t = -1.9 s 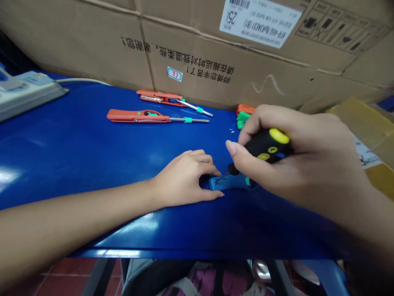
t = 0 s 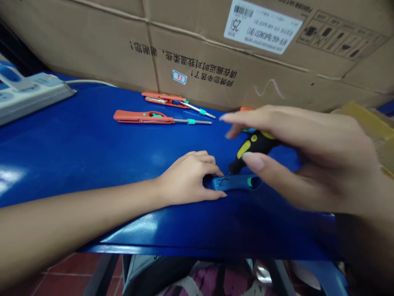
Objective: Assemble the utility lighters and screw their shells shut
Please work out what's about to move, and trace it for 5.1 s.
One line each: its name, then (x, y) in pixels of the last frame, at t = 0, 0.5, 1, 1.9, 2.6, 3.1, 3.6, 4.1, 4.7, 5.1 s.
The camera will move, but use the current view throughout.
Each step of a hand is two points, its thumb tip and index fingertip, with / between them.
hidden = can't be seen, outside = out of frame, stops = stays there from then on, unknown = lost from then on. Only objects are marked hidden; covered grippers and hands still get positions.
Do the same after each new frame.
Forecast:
black and yellow screwdriver: (249, 150) (251, 153) (258, 159) (256, 159) (259, 160) (258, 164) (255, 156) (254, 170) (266, 171) (256, 166)
right hand: (247, 161)/(227, 130) (252, 166)/(230, 138) (254, 169)/(243, 143) (251, 168)/(233, 150) (256, 171)/(231, 153) (250, 174)/(237, 154) (256, 175)/(237, 145) (259, 175)/(244, 163) (273, 183)/(253, 163) (263, 174)/(240, 154)

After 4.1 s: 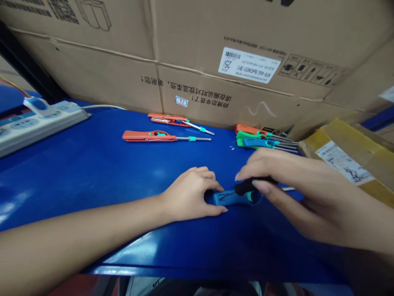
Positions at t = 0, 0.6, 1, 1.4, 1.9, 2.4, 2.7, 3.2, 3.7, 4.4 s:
black and yellow screwdriver: (249, 186) (259, 186) (251, 183) (255, 184) (250, 185) (250, 177) (247, 177) (245, 179) (248, 177) (246, 181)
right hand: (253, 191)/(240, 180) (266, 197)/(248, 179) (257, 189)/(236, 172) (261, 194)/(243, 188) (252, 193)/(239, 182) (244, 187)/(247, 183) (238, 184)/(238, 176) (245, 181)/(234, 182) (241, 184)/(243, 182) (245, 182)/(237, 181)

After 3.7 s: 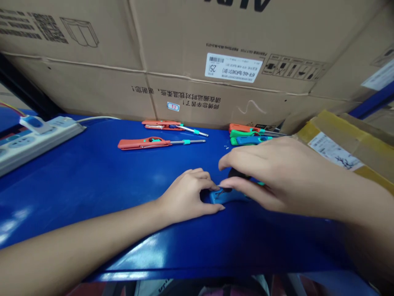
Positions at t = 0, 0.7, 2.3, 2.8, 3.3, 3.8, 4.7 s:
black and yellow screwdriver: (235, 174) (233, 178) (235, 181) (236, 175) (295, 182) (281, 173) (279, 164)
blue utility lighter: (234, 195) (234, 194) (227, 197) (225, 197) (244, 179) (248, 158) (254, 155)
green utility lighter: (241, 143) (241, 143) (241, 143) (241, 143) (241, 143) (241, 143) (261, 138)
left hand: (225, 209)/(221, 192) (225, 208)/(221, 192) (224, 206)/(220, 194) (222, 203)/(219, 194) (233, 189)/(229, 178) (251, 162)/(245, 156) (238, 142)/(234, 138)
right hand: (227, 182)/(233, 179) (232, 179)/(227, 179) (235, 192)/(233, 185) (220, 186)/(235, 173) (306, 153)/(292, 169) (287, 140)/(279, 161) (279, 143)/(278, 152)

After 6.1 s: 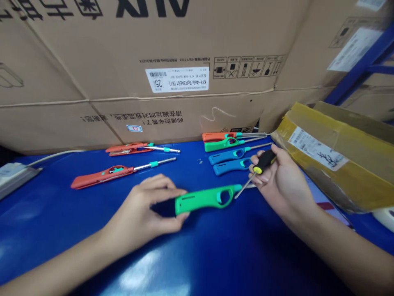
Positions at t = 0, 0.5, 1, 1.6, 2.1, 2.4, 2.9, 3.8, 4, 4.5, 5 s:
black and yellow screwdriver: (258, 169) (240, 182) (246, 184) (223, 215) (221, 207) (221, 186) (214, 194) (215, 193) (214, 193) (214, 196) (217, 189)
green utility lighter: (212, 198) (210, 219) stops
small silver screw: (199, 160) (199, 160) (197, 159) (174, 210) (173, 211) (176, 223) (179, 229) (180, 226) (178, 224) (177, 227) (179, 215)
left hand: (188, 210)/(193, 197) (190, 177)/(192, 168) (202, 160)/(200, 153) (174, 208)/(173, 208) (169, 211)/(172, 191) (174, 222)/(179, 196) (178, 237)/(183, 205) (177, 217)/(182, 205) (177, 217)/(181, 211) (177, 217)/(179, 214) (175, 214)/(175, 212)
right hand: (269, 145)/(263, 155) (246, 156)/(243, 166) (249, 159)/(248, 167) (220, 175)/(217, 192) (218, 172)/(218, 186) (225, 168)/(224, 172) (221, 177)/(220, 179) (224, 176)/(221, 177) (223, 177)/(221, 177) (223, 178)/(221, 180) (227, 173)/(223, 176)

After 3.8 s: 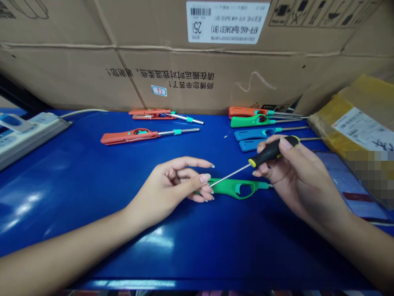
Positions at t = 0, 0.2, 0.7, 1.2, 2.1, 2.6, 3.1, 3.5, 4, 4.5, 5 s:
black and yellow screwdriver: (259, 159) (258, 158) (257, 161) (260, 155) (273, 166) (267, 166) (256, 172) (261, 166) (265, 143) (217, 156) (212, 159)
small silver screw: (209, 187) (208, 185) (208, 187) (208, 177) (199, 166) (197, 161) (194, 158) (190, 157) (193, 186) (178, 196) (177, 194)
left hand: (211, 177)/(214, 168) (212, 177)/(215, 172) (215, 176)/(213, 175) (208, 174)/(211, 172) (196, 163)/(199, 161) (190, 162)/(193, 158) (189, 159)/(192, 155) (184, 150)/(197, 152) (205, 195)/(208, 181) (206, 201)/(205, 184) (207, 201)/(205, 185)
right hand: (277, 139)/(268, 143) (278, 139)/(269, 143) (277, 141)/(268, 145) (280, 136)/(270, 143) (286, 168)/(297, 152) (271, 178)/(290, 157) (257, 187)/(273, 165) (265, 177)/(280, 155) (260, 130)/(275, 103) (212, 147)/(217, 136) (207, 151)/(210, 140)

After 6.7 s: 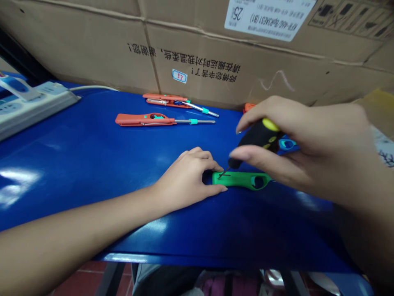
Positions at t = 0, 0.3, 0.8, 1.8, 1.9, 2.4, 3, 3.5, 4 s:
black and yellow screwdriver: (247, 146) (253, 143) (248, 145) (253, 151) (256, 155) (258, 153) (260, 154) (261, 161) (261, 155)
right hand: (237, 154)/(238, 139) (247, 144)/(235, 138) (250, 148)/(225, 124) (255, 150)/(228, 129) (246, 158)/(243, 145) (261, 146)/(237, 145) (250, 162)/(247, 139) (274, 154)/(246, 167) (231, 153)/(219, 144)

